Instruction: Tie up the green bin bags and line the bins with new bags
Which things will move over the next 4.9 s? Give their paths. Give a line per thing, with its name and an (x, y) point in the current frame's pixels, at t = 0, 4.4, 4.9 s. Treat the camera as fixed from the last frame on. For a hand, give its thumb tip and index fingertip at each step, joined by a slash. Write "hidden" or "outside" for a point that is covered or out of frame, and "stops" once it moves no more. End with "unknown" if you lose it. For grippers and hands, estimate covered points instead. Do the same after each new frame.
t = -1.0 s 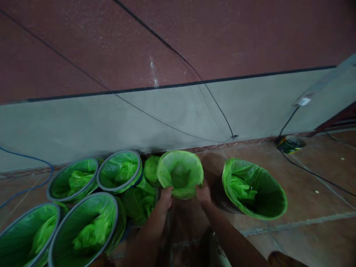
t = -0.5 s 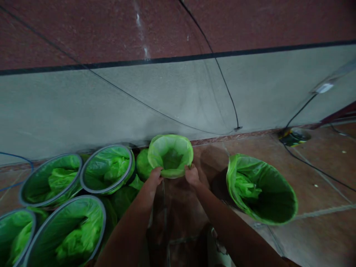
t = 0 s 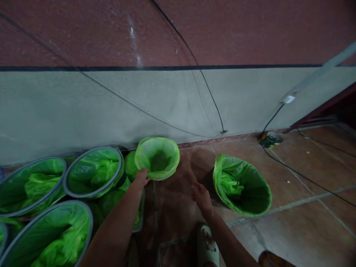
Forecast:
green drawstring bag with contents: (241, 185) (173, 226) (175, 224)
right hand: (192, 185)/(192, 183) (193, 210)/(193, 209) (189, 217)/(188, 207)

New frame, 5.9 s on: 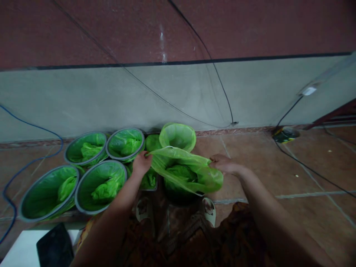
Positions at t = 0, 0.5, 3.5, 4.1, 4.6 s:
green drawstring bag with contents: (185, 172) (185, 176) (186, 176) (180, 178) (179, 177)
left hand: (150, 155)/(148, 154) (162, 169)/(163, 172) (184, 158)/(185, 160) (185, 148)/(187, 147) (178, 147)/(180, 139)
right hand: (208, 168)/(207, 170) (198, 172)/(199, 171) (213, 149)/(210, 149) (177, 167)/(179, 159) (183, 155)/(180, 153)

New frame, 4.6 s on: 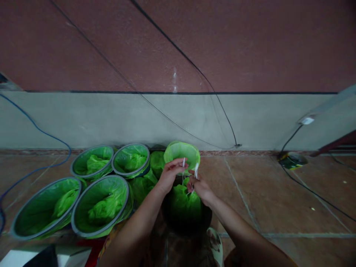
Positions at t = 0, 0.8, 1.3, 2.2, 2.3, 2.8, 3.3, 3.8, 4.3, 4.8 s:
green drawstring bag with contents: (185, 200) (188, 203) (191, 209) (189, 207) (189, 207) (190, 202) (191, 202) (190, 201) (188, 201) (186, 202)
left hand: (186, 169)/(188, 161) (195, 187)/(193, 191) (199, 206)/(195, 209) (190, 191)/(194, 195) (192, 189)/(195, 193) (188, 180)/(191, 181) (189, 181)/(192, 184) (188, 181)/(190, 186) (182, 182)/(184, 185) (180, 182)/(179, 189)
right hand: (189, 177)/(186, 173) (194, 170)/(193, 174) (191, 169)/(190, 162) (191, 183)/(188, 183) (191, 183)/(187, 184) (189, 181)/(188, 178) (196, 177)/(194, 179) (198, 174)/(199, 175) (202, 195)/(209, 199) (200, 186)/(209, 192)

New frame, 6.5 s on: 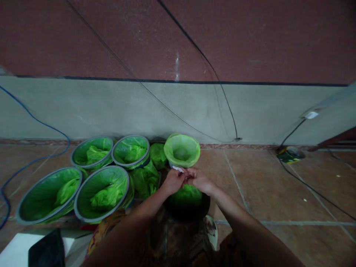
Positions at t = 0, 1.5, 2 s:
left hand: (188, 173)/(188, 178) (183, 180)/(186, 181) (181, 181)/(185, 182)

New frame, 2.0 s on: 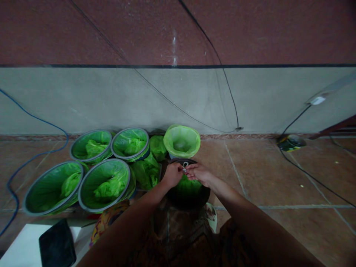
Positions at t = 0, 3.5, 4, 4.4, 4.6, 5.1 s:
green drawstring bag with contents: (187, 185) (156, 135) stops
empty green drawstring bag: hidden hidden hidden (146, 159) (142, 158) (125, 140)
left hand: (181, 171)/(185, 172) (157, 160)/(160, 159) unknown

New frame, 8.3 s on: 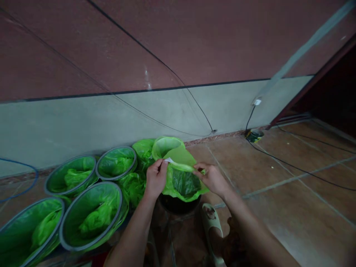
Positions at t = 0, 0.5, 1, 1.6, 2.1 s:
empty green drawstring bag: (181, 174) (187, 175) (185, 159) (191, 160) (190, 173)
left hand: (167, 162)/(170, 166) (173, 177)/(176, 175) (134, 167)/(136, 159) (175, 173)/(177, 167) (154, 171)/(156, 164)
right hand: (195, 171)/(193, 169) (216, 157)/(212, 156) (239, 156)/(234, 152) (184, 177)/(179, 164) (232, 155)/(228, 148)

